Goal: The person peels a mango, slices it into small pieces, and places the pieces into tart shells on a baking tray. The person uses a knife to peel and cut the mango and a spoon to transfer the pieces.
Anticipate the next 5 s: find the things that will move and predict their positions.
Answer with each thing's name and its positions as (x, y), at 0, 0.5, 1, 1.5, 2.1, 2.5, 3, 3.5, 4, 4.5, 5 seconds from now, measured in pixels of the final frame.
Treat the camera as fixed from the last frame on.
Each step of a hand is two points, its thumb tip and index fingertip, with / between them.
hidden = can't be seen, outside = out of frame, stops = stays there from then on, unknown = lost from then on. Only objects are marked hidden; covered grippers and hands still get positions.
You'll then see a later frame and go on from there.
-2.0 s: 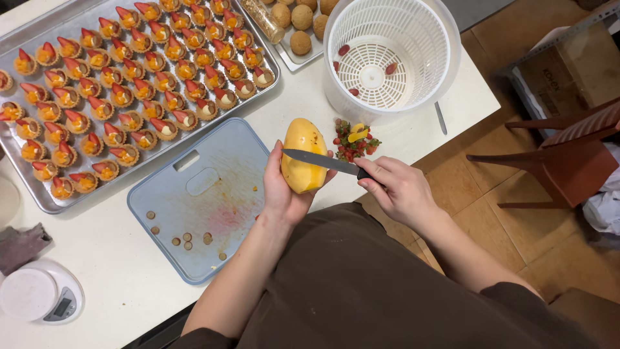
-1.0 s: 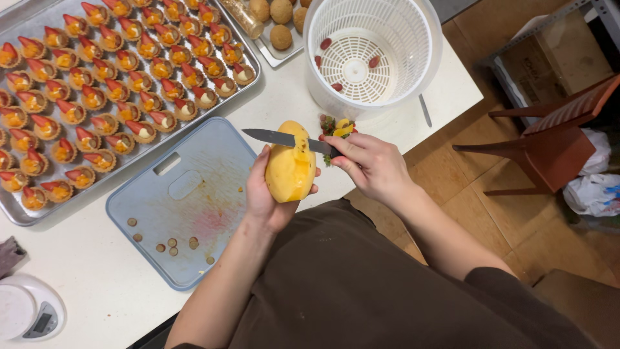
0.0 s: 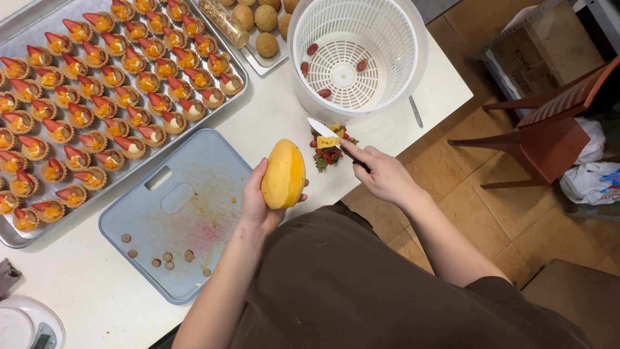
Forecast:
yellow mango: (284, 174) (278, 178) (261, 174) (241, 194) (218, 205) (211, 214) (206, 224) (232, 205) (260, 184) (254, 187) (240, 192)
black-handled serrated knife: (341, 142) (343, 142) (314, 192) (283, 217) (253, 226) (239, 226) (235, 209) (281, 176) (333, 135) (281, 178) (265, 177)
left hand: (264, 160)/(291, 158) (258, 166)/(285, 162) (229, 169)/(264, 149) (192, 191)/(246, 172) (174, 203)/(217, 184) (169, 211)/(210, 189) (162, 213)/(210, 196) (191, 195)/(244, 185) (229, 172)/(270, 167) (217, 178)/(262, 166) (202, 183)/(249, 173)
right hand: (357, 167)/(342, 142) (355, 162)/(350, 127) (327, 208)/(315, 172) (302, 229)/(285, 194) (270, 242)/(254, 208) (251, 245)/(241, 208) (250, 231)/(241, 199) (294, 196)/(289, 171) (345, 159)/(335, 137) (301, 193)/(288, 169) (284, 191)/(272, 167)

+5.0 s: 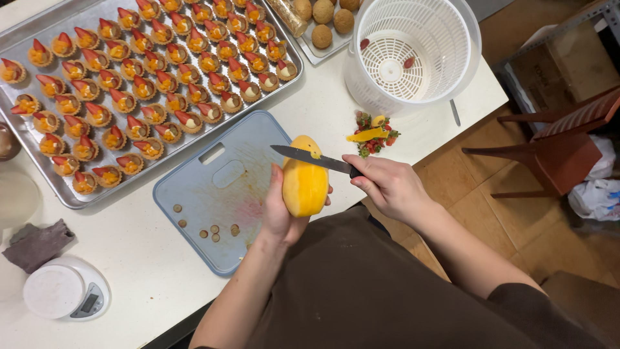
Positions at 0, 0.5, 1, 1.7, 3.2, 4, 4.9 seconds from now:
yellow mango: (305, 177) (294, 178) (312, 183) (316, 181) (292, 176) (298, 180) (311, 186)
black-handled serrated knife: (335, 165) (348, 135) (386, 131) (360, 168) (331, 206) (339, 188) (341, 170)
left hand: (272, 164)/(313, 160) (265, 168)/(295, 158) (287, 171)/(315, 168) (282, 171)/(322, 161) (259, 168)/(304, 156) (262, 170)/(309, 159) (277, 173)/(324, 173)
right hand: (352, 180)/(343, 156) (359, 164)/(356, 126) (392, 153)/(376, 136) (378, 185)/(368, 157) (343, 222)/(340, 190) (351, 207)/(348, 177) (362, 189)/(352, 164)

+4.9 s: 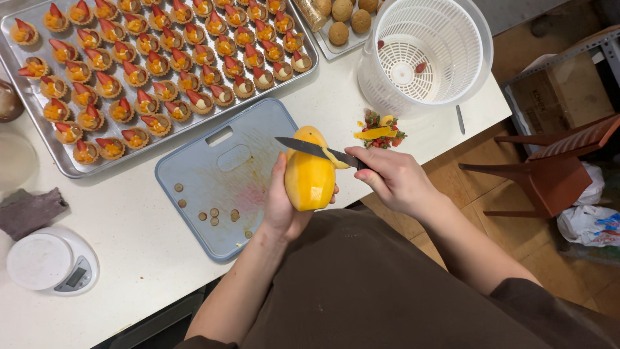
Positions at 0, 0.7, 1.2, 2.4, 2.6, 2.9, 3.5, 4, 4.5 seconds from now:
yellow mango: (309, 170) (338, 172) (333, 164) (293, 161) (296, 162) (297, 162) (302, 170) (307, 172) (309, 174)
black-handled serrated knife: (339, 156) (356, 139) (386, 155) (324, 197) (324, 195) (331, 190) (334, 177) (332, 163) (334, 162)
left hand: (278, 154)/(323, 158) (320, 152)/(342, 149) (314, 145)/(346, 157) (259, 151)/(303, 144) (264, 149)/(308, 145) (265, 147)/(306, 141) (271, 155)/(312, 146) (274, 155)/(309, 145) (279, 156)/(315, 151)
right hand: (357, 175)/(349, 151) (372, 158)/(365, 136) (396, 165)/(396, 161) (341, 215)/(338, 188) (340, 213)/(338, 186) (348, 207)/(344, 181) (353, 194)/(348, 169) (353, 184)/(346, 158) (352, 183)/(345, 161)

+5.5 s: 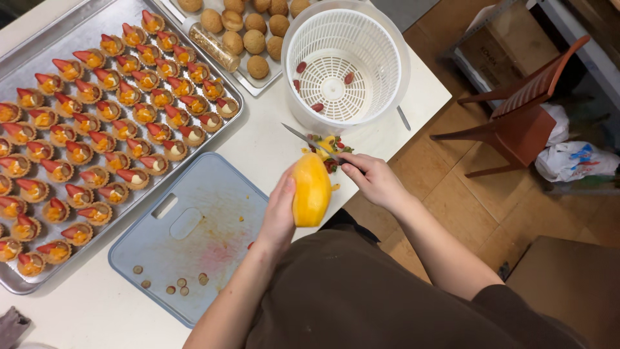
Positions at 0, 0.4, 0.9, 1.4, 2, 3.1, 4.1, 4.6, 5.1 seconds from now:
yellow mango: (311, 190) (308, 187) (294, 197) (292, 199) (253, 190) (228, 179) (239, 214) (253, 214) (256, 215)
black-handled serrated knife: (326, 152) (327, 150) (319, 148) (322, 149) (308, 119) (289, 149) (263, 202) (273, 167) (267, 191)
left hand: (291, 176)/(308, 162) (290, 175)/(299, 161) (280, 183)/(289, 172) (275, 186)/(286, 175) (235, 178)/(249, 170) (197, 177)/(227, 164) (209, 213)/(226, 186) (227, 212)/(239, 190) (233, 214)/(240, 192)
right hand: (343, 167)/(337, 155) (328, 173)/(324, 160) (316, 173)/(318, 172) (323, 154)/(325, 170) (312, 133)/(318, 131) (290, 146)/(285, 154) (285, 212)/(288, 198) (291, 178)/(288, 169) (288, 200)/(291, 194)

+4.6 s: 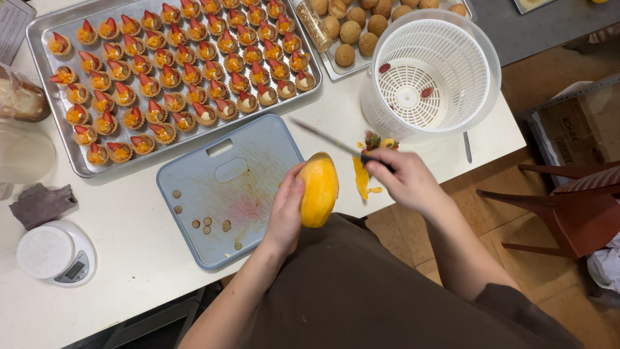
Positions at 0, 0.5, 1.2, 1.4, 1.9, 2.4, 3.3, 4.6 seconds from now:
yellow mango: (318, 190) (319, 193) (329, 205) (322, 199) (336, 214) (322, 210) (295, 182) (302, 183)
black-handled serrated knife: (353, 152) (339, 173) (347, 153) (370, 155) (370, 155) (369, 154) (365, 161) (338, 186)
left hand: (299, 178)/(310, 165) (303, 182)/(309, 168) (320, 196)/(325, 178) (313, 192)/(320, 178) (329, 201)/(337, 191) (302, 187)/(331, 193) (265, 172)/(304, 167) (264, 174)/(310, 167)
right hand: (367, 167)/(364, 160) (357, 186)/(359, 183) (359, 165)/(359, 163) (381, 173)/(384, 173) (356, 176)/(356, 178) (358, 172)/(354, 178) (374, 181)/(380, 159) (349, 201)/(365, 195)

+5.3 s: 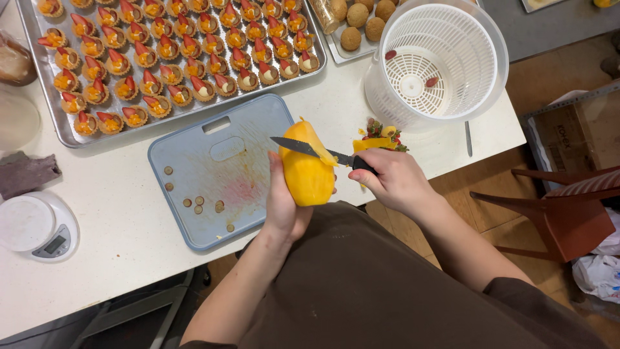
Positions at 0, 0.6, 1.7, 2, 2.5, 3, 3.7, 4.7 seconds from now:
yellow mango: (308, 164) (332, 181) (353, 185) (341, 170) (319, 142) (297, 129) (295, 131) (311, 151)
black-handled serrated knife: (338, 158) (352, 148) (394, 137) (399, 132) (387, 143) (356, 134) (337, 152) (336, 136)
left hand: (269, 154)/(315, 150) (304, 162)/(334, 157) (344, 155)/(362, 170) (327, 141)/(359, 160) (295, 129)/(316, 124) (263, 118)/(301, 113) (257, 122)/(295, 116) (277, 135)/(311, 127)
right hand: (349, 176)/(361, 171) (361, 164)/(367, 163) (383, 159)/(380, 165) (384, 153)/(383, 162) (384, 155)/(385, 158) (372, 148)/(372, 145) (350, 166)/(365, 160) (346, 151)/(364, 145)

